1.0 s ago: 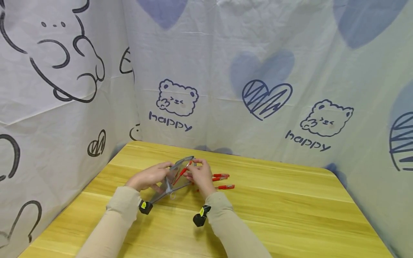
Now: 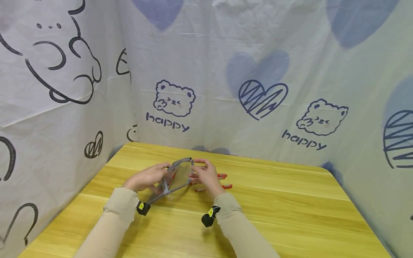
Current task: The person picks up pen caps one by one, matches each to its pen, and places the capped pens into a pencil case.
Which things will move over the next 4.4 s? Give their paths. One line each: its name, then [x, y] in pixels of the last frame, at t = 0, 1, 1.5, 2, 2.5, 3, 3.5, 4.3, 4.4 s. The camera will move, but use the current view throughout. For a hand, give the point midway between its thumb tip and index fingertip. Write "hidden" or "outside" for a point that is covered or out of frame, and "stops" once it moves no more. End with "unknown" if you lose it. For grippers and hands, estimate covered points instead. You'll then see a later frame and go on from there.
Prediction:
red capped pen: [214, 188] [214, 188] [214, 188] [214, 188] [214, 189] [213, 189] [212, 186] [214, 196] [215, 198]
right hand: [192, 162] [207, 167] [214, 169] [221, 173] [225, 176] [224, 181] [223, 184] stops

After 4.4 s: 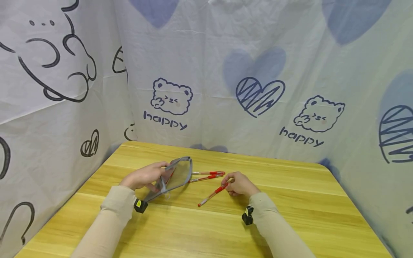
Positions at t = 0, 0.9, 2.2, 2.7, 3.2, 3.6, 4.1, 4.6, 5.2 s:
red capped pen: [213, 195] [212, 193] [219, 188] [213, 182] [204, 174] [192, 176] [182, 178] [176, 183] [175, 182]
right hand: [222, 183] [218, 182] [221, 171] [217, 165] [208, 159] [198, 159] [187, 164] [188, 164] [201, 163]

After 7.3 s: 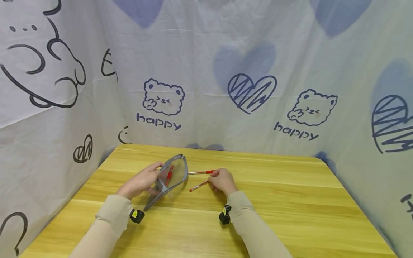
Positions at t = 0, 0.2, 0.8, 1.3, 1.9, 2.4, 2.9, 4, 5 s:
red capped pen: [205, 183] [208, 185] [224, 188] [229, 186] [233, 186] [234, 186] [225, 182] [172, 169] [163, 169]
right hand: [208, 176] [210, 176] [224, 175] [230, 173] [233, 175] [235, 173] [229, 169] [194, 155] [186, 157]

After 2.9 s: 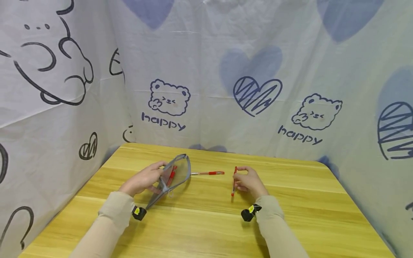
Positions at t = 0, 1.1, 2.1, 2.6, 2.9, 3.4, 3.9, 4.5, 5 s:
red capped pen: [234, 182] [194, 166] [186, 167] [182, 173] [178, 177] [173, 180] hidden hidden hidden
right hand: [232, 170] [198, 156] [190, 157] [185, 164] [183, 164] [184, 164] [188, 163] [193, 164] [200, 165]

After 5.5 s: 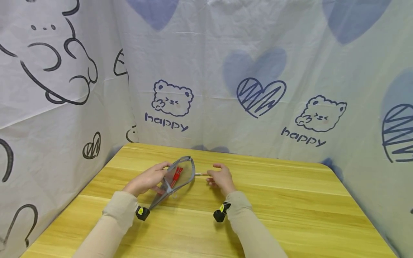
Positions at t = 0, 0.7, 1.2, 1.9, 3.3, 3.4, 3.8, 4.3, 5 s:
red capped pen: [207, 174] [211, 176] [220, 179] [225, 181] [227, 173] [225, 171] [214, 168] [204, 167] [193, 172]
right hand: [209, 166] [211, 171] [219, 172] [223, 172] [226, 166] [224, 165] [214, 161] [207, 159] [195, 165]

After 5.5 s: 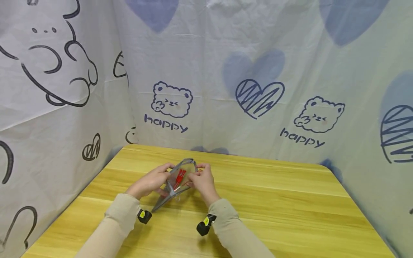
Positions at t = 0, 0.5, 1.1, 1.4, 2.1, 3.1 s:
gray mesh pencil case: [176, 182] [176, 183] [177, 182] [177, 182] [179, 179] [196, 181]
left hand: [176, 170] [175, 171] [175, 171] [175, 170] [173, 168] [192, 169]
right hand: [192, 169] [198, 167] [203, 166] [204, 165] [202, 160] [218, 164]

